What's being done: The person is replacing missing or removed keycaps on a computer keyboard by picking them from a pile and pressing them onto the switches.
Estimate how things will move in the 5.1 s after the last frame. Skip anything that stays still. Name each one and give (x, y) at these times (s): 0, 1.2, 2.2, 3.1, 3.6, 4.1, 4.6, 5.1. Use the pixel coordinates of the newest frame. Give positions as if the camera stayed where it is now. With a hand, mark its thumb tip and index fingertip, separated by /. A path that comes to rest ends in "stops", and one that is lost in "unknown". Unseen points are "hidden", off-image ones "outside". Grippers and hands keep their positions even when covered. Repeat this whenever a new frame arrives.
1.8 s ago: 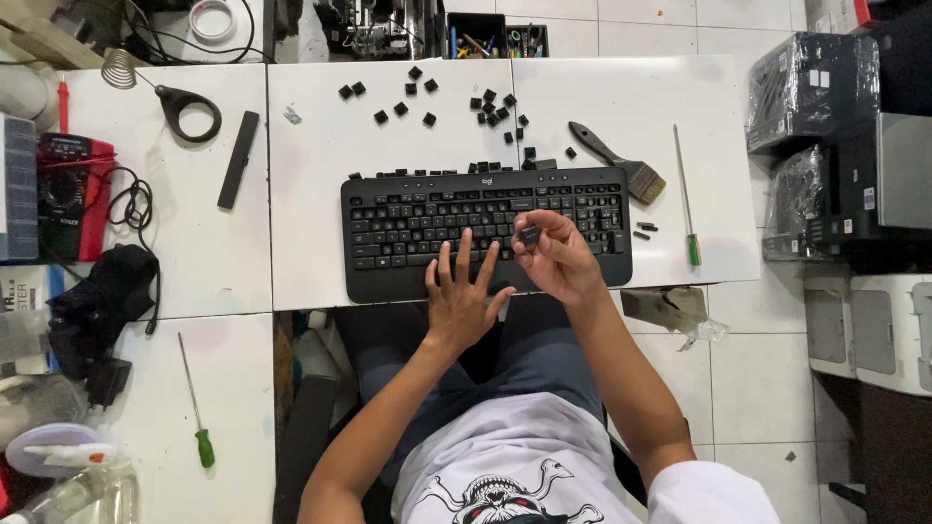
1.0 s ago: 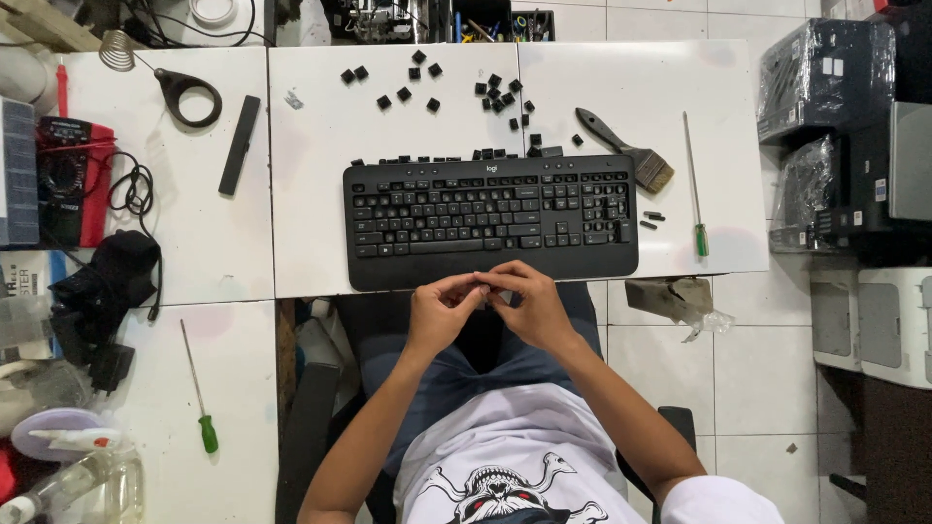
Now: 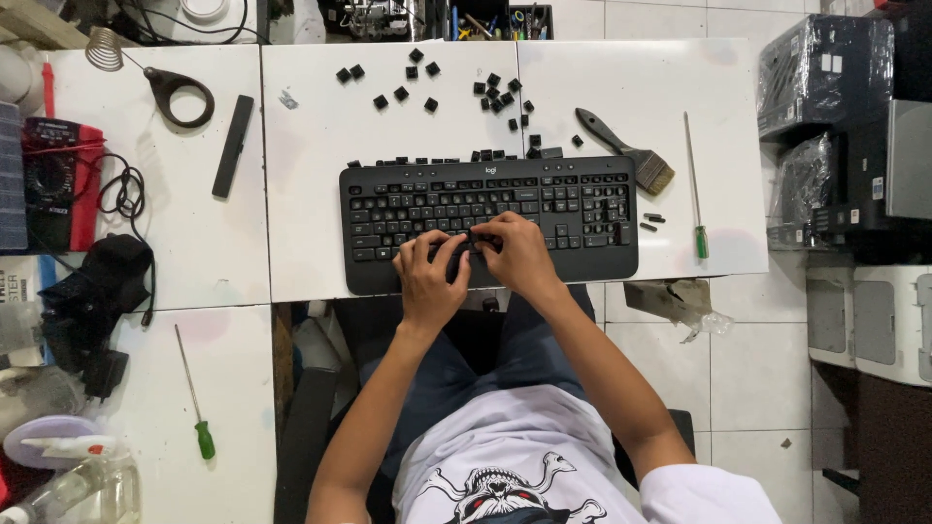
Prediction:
wide black keycap: (476, 239) (481, 238) (490, 239) (498, 242) (481, 242) stops
right hand: (482, 244)/(474, 230) (478, 245)/(474, 230) (483, 246)/(480, 216) (495, 240)/(492, 223) (482, 243)/(474, 233) stops

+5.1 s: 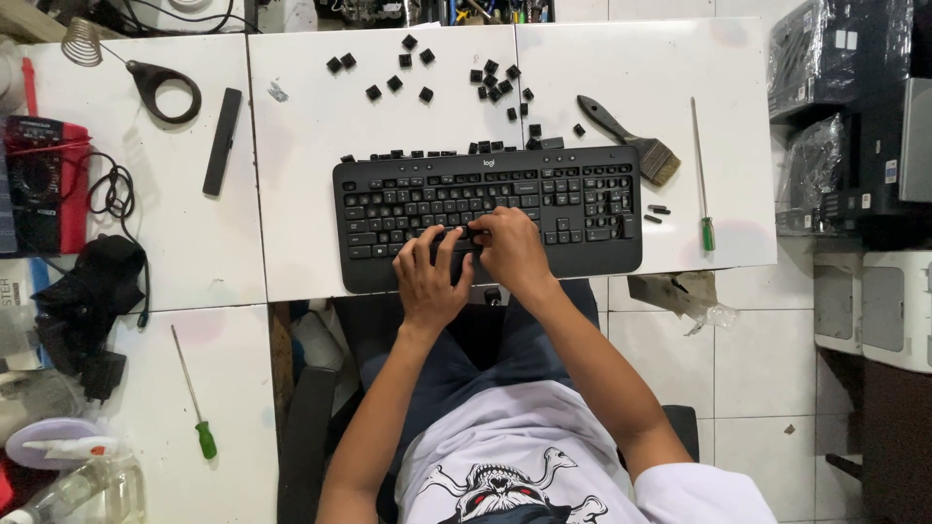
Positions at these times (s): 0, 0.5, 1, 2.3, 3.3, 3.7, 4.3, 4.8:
small black keycap: (494, 93) (494, 93) (494, 93) (494, 93) (495, 104) (490, 136) (486, 257) (474, 272)
left hand: (467, 257)/(458, 231) (468, 256)/(460, 231) (467, 256)/(465, 231) (466, 257)/(471, 237) (468, 259)/(476, 229) (469, 258)/(469, 231) (482, 265)/(482, 243) (474, 281)/(475, 257)
right hand: (481, 236)/(473, 230) (481, 238)/(475, 231) (483, 236)/(471, 228) (486, 239)/(479, 235) (492, 110)/(490, 101) (496, 136)/(492, 117) (498, 256)/(493, 238) (478, 281)/(480, 258)

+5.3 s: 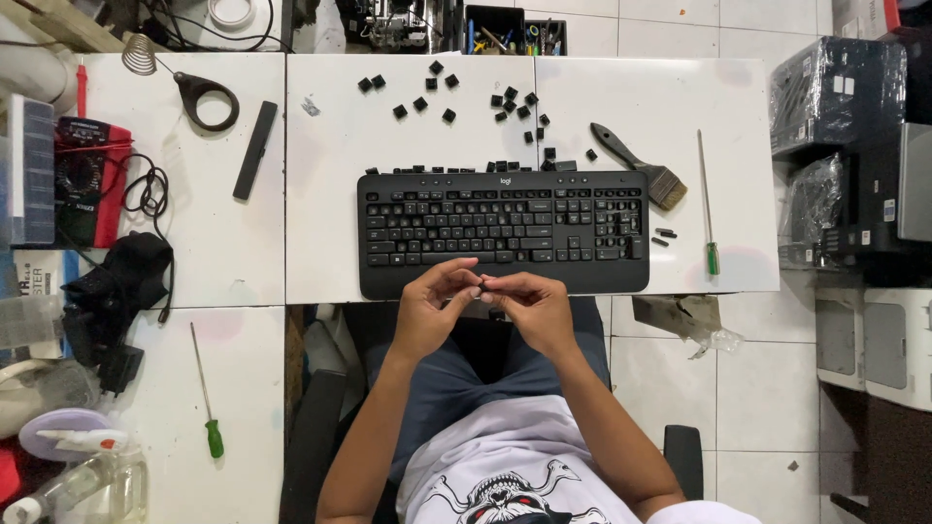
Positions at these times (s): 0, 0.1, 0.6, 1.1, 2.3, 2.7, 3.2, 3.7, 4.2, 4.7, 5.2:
small black keycap: (482, 285) (482, 287) (494, 296) hidden (612, 212) hidden hidden hidden hidden hidden hidden
small black keycap: (499, 116) (499, 116) (499, 116) (499, 116) (499, 116) (499, 116) (499, 116) (496, 115) (488, 135) (474, 149) (470, 139)
left hand: (479, 290)/(477, 258) (480, 291)/(476, 258) (490, 298)/(493, 253) (554, 276)/(558, 237) (538, 266)/(538, 245) (448, 251)/(453, 235) (436, 249)/(434, 232) stops
right hand: (480, 298)/(485, 282) (477, 300)/(486, 285) (498, 305)/(490, 287) (589, 257)/(585, 245) (608, 212)/(609, 220) (661, 199)/(665, 189) (583, 143)/(580, 133) (504, 129)/(498, 118) (483, 137)/(482, 129) (480, 145)/(471, 137) (472, 136)/(463, 128)

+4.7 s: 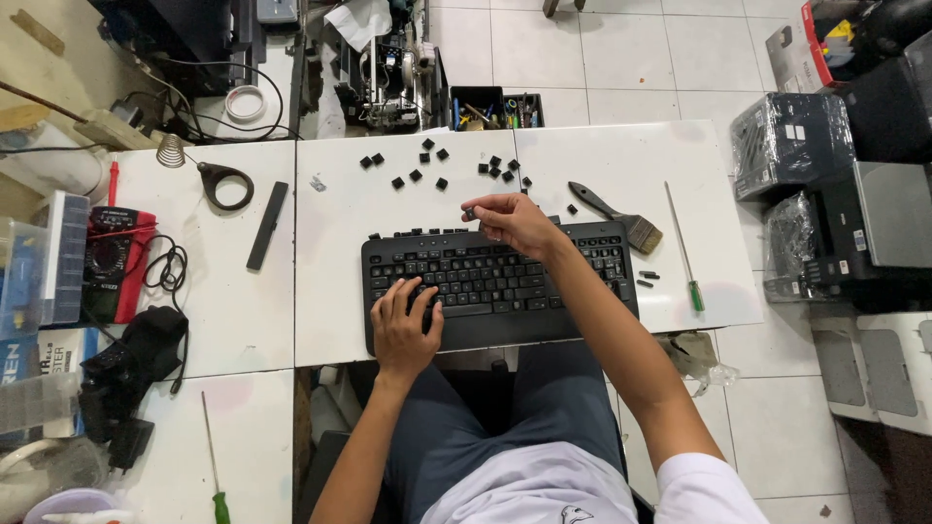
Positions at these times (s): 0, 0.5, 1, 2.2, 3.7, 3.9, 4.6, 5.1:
small black keycap: (469, 214) (464, 205) (450, 301) (464, 320) (615, 236) (614, 236) (586, 242) (585, 240)
left hand: (438, 304)/(435, 290) (438, 304)/(435, 290) (453, 312)/(451, 293) (471, 323)/(465, 301) (439, 303)/(444, 297) stops
right hand: (474, 209)/(465, 203) (466, 202)/(457, 196) (450, 301)/(444, 287) (476, 326)/(466, 317) (616, 240)/(611, 232) (618, 237)/(611, 231) (588, 241)/(585, 237) (590, 240)/(582, 237)

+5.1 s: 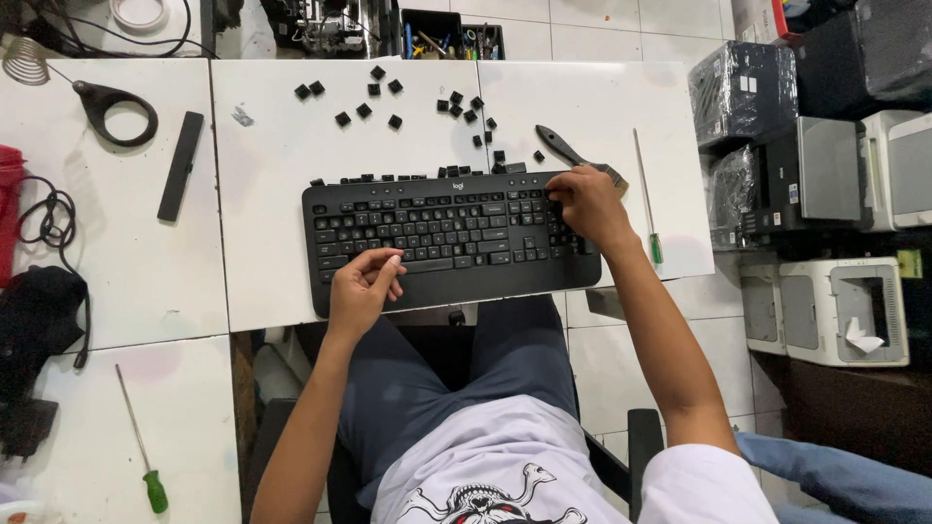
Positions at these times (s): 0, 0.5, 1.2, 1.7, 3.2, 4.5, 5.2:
small black keycap: (476, 140) (476, 140) (476, 140) (476, 138) (429, 274) (444, 281) (566, 194)
left hand: (396, 260)/(401, 253) (396, 262)/(401, 254) (397, 262)/(403, 253) (395, 263)/(401, 254) (429, 276)/(425, 261) (443, 287)/(442, 272) (427, 283)/(429, 266)
right hand: (554, 191)/(547, 188) (556, 194)/(552, 192) (563, 196)/(552, 192) (476, 146)/(469, 135) (431, 282)/(425, 261) (454, 289)/(446, 280) (562, 193)/(558, 187)

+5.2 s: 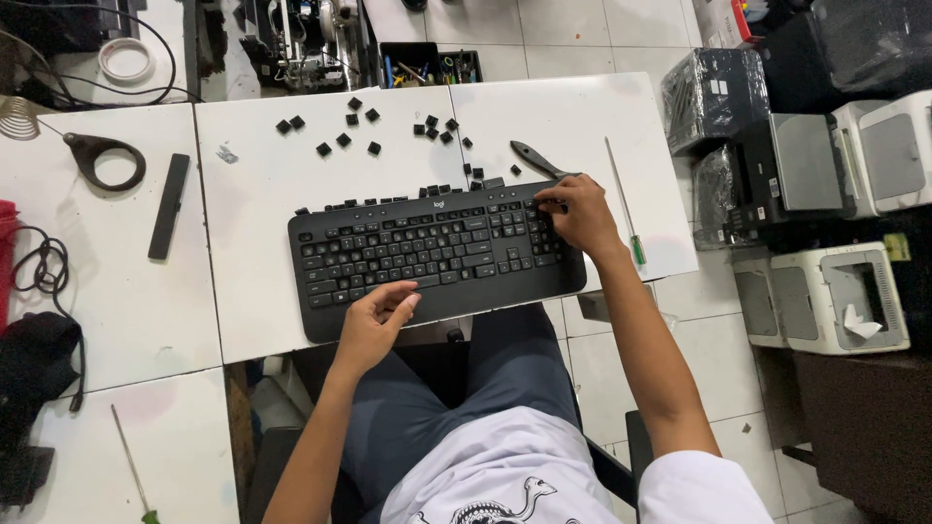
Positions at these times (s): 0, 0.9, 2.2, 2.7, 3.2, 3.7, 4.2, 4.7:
small black keycap: (545, 204) (564, 199) stops
right hand: (541, 204)/(536, 198) (560, 202)/(555, 195) (564, 197)/(560, 201) (563, 198)/(561, 200) (566, 199)/(559, 199) (559, 200)/(556, 204) (559, 229)/(556, 190) (557, 196)/(553, 196)

